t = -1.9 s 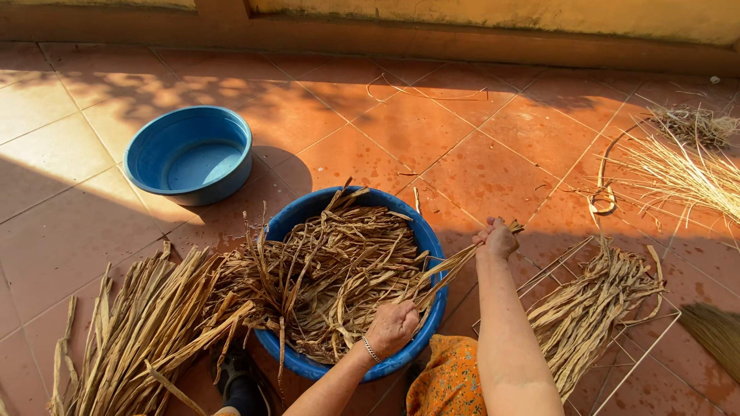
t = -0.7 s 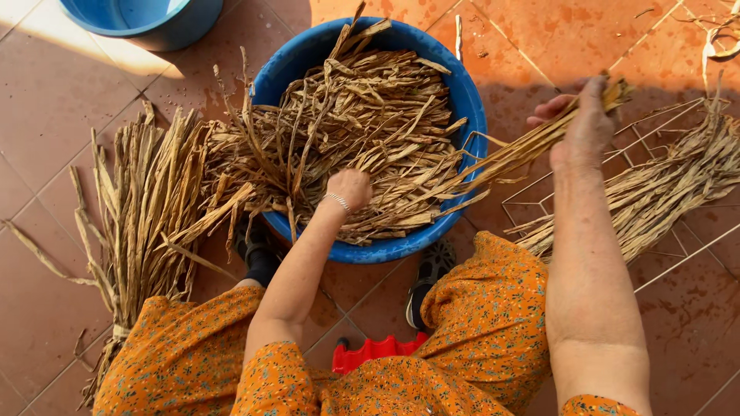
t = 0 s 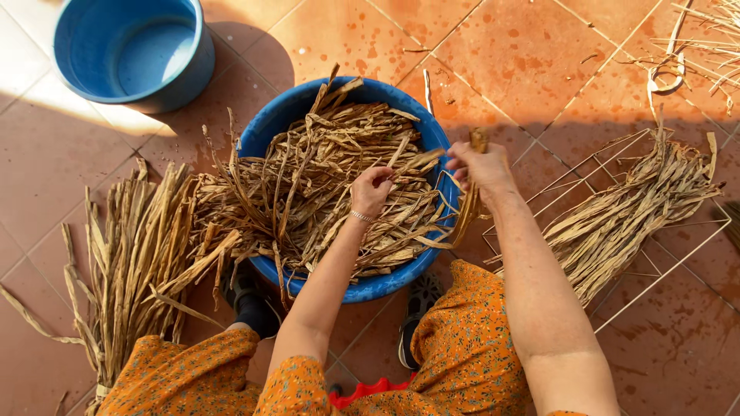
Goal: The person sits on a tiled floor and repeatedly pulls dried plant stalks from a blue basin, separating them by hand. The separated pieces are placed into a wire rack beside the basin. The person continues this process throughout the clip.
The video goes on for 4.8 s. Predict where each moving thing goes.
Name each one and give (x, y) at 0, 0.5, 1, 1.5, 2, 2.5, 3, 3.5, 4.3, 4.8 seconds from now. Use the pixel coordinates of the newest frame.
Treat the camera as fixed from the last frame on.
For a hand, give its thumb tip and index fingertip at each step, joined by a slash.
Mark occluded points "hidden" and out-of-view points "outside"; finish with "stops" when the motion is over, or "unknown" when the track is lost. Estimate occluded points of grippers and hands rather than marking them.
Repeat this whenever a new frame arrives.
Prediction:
bundle of dried stalks: (468, 202) (428, 193) (418, 192) (405, 173) (408, 167) (431, 158) (476, 218) (504, 236) (465, 190) (451, 200)
single dried stalk: (395, 155) (378, 160) (384, 168) hidden hidden hidden hidden hidden hidden hidden
left hand: (389, 183)/(390, 173) (380, 190)/(375, 179) (381, 181)/(379, 169) (386, 149)/(385, 140) (395, 138)/(399, 131) (423, 173)/(423, 179) (432, 275)/(430, 277) (390, 304)/(389, 302) (341, 220)/(342, 220) (334, 227)/(320, 233)
right hand: (456, 144)/(453, 152) (416, 146)/(412, 134) (396, 154)/(395, 152) (384, 132)/(375, 134) (399, 121)/(387, 130) (451, 111)/(439, 118) (562, 141)/(553, 142) (650, 173)/(647, 175) (536, 110)/(515, 121) (474, 121)/(463, 138)

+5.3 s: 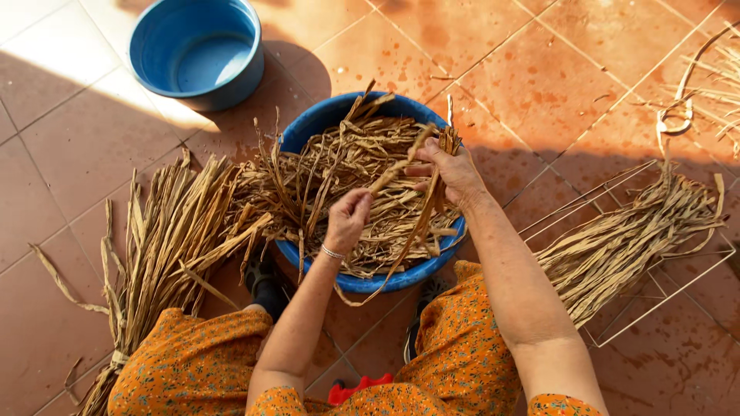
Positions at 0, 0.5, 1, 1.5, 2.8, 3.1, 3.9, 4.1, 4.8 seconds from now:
bundle of dried stalks: (435, 194) (419, 197) (430, 156) (459, 174) (515, 220) (529, 222) (485, 179) (477, 182) (448, 191)
single dried stalk: (385, 179) (406, 232) (401, 225) hidden hidden hidden hidden hidden hidden
left hand: (370, 199)/(376, 195) (396, 167)/(404, 165) (425, 147)/(416, 156) (452, 195)/(450, 199) (389, 274)/(388, 277) (355, 258)/(354, 260) (386, 192)/(394, 176) (379, 190)/(379, 173) (431, 162)/(433, 153)
right hand: (427, 140)/(421, 142) (398, 156)/(393, 152) (427, 118)/(417, 128) (493, 123)/(481, 130) (656, 178)/(651, 175) (675, 180)/(661, 181) (504, 119)/(508, 125) (482, 128)/(482, 132) (442, 145)/(436, 139)

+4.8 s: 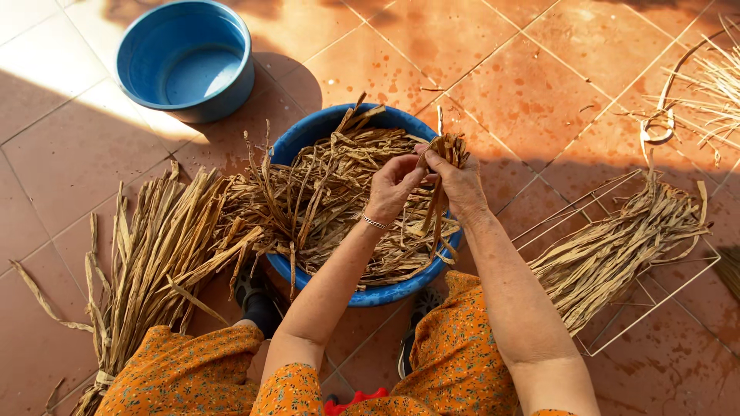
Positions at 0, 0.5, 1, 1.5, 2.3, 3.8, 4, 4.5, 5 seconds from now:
bundle of dried stalks: (437, 199) (444, 194) (470, 196) (489, 216) (485, 207) (365, 243) (360, 253) (371, 217) (399, 163)
left hand: (419, 170)/(421, 161) (439, 174)/(436, 179) (455, 242)/(452, 246) (402, 288)/(399, 294) (357, 279)/(358, 245) (332, 250)/(341, 234) (342, 252)/(348, 234) (337, 242)/(332, 216) (376, 198)/(372, 197)
right hand: (430, 153)/(423, 148) (445, 143)/(437, 151) (525, 143)/(517, 146) (579, 157)/(576, 158) (574, 131)/(561, 135) (390, 244)/(375, 220) (379, 245)/(378, 226) (378, 183)/(381, 189) (447, 63)/(446, 87)

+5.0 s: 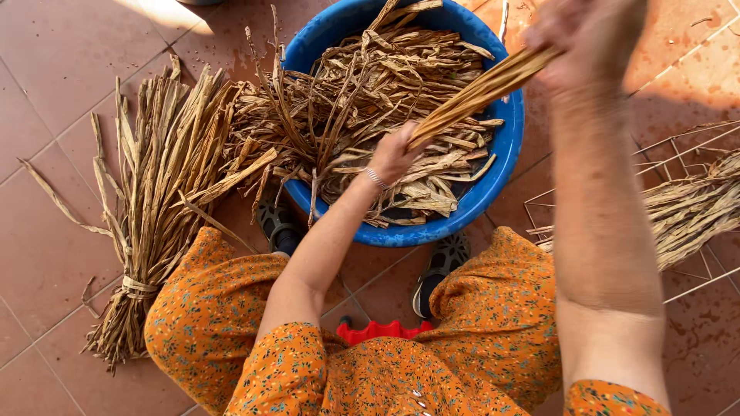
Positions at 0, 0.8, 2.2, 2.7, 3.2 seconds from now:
bundle of dried stalks: (462, 104) (553, 92) (638, 228) stops
left hand: (427, 145)/(422, 142) (411, 40)/(410, 24) (503, 145)/(510, 134) (423, 152)/(427, 145) (378, 158)/(377, 154)
right hand: outside/(577, 7) outside/(717, 101) (564, 263)/(578, 259) (552, 261)/(545, 248) (572, 285)/(565, 267)

